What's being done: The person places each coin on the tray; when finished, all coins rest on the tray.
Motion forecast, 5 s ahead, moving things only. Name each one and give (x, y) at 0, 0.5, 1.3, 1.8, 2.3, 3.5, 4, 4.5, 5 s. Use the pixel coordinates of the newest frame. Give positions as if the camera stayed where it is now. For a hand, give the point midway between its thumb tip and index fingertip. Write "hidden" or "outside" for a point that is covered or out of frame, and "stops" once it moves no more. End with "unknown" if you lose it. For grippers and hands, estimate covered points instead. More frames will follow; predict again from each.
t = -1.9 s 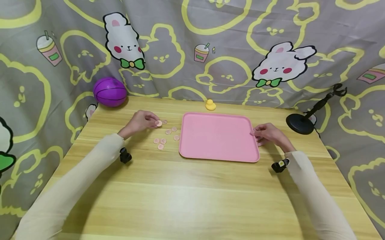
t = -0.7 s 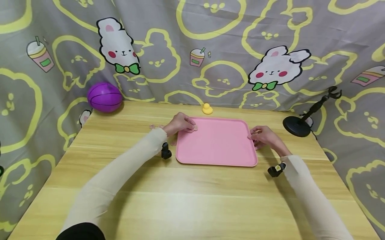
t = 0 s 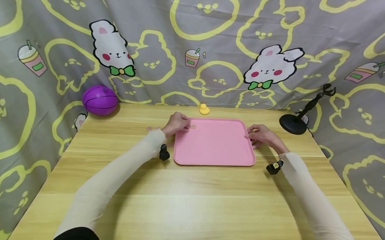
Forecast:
pink round coin: (149, 129) (149, 129) (149, 129) (149, 129) (148, 130) (156, 120) (169, 121) (181, 125) (185, 126)
left hand: (191, 122) (187, 118) (160, 114) (148, 123) (148, 129) (156, 120) (167, 119) (181, 122) (185, 123)

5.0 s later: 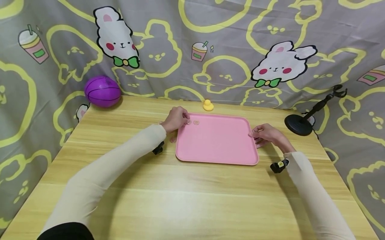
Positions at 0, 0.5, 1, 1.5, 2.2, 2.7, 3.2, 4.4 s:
left hand: (189, 120) (189, 121) (184, 113) (170, 113) (159, 119) (161, 123) (160, 124) (159, 115)

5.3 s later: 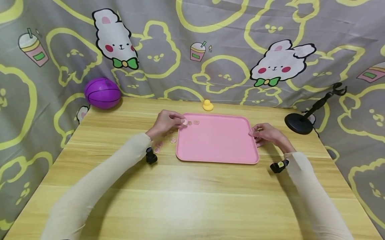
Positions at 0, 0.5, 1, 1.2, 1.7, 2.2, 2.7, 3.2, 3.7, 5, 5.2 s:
pink round coin: (185, 122) (194, 126) (197, 128) stops
left hand: (184, 120) (194, 124) (196, 127) (196, 128) (195, 125) (192, 123) (174, 113) (157, 115) (154, 128) (153, 128) (155, 125)

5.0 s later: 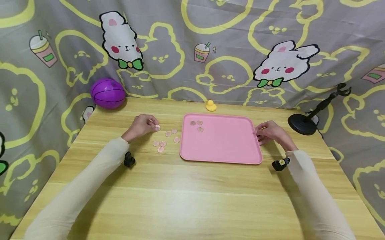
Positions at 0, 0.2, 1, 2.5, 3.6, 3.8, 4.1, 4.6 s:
pink round coin: (158, 127) (160, 126) (185, 123) (193, 129) stops
left hand: (158, 128) (159, 125) (185, 121) (192, 127) (190, 121) (181, 116) (170, 118) (169, 130)

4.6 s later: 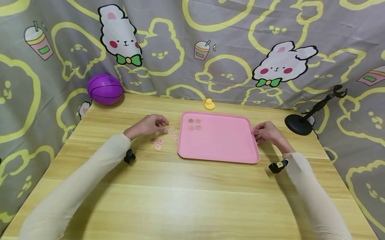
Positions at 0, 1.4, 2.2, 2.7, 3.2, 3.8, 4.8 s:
pink round coin: (166, 131) (164, 127) (179, 125) (194, 131) (199, 133) stops
left hand: (168, 128) (163, 126) (178, 124) (193, 128) (197, 132) (197, 131) (185, 120)

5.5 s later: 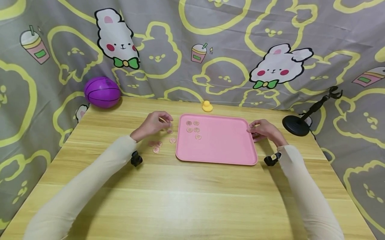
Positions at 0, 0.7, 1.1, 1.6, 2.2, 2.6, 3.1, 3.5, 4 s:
pink round coin: (170, 131) (170, 130) (169, 131) (169, 133) (173, 127) (177, 127) (184, 132) (189, 134) (189, 136)
left hand: (171, 123) (171, 132) (170, 133) (168, 131) (172, 127) (175, 126) (184, 130) (189, 131) (189, 134)

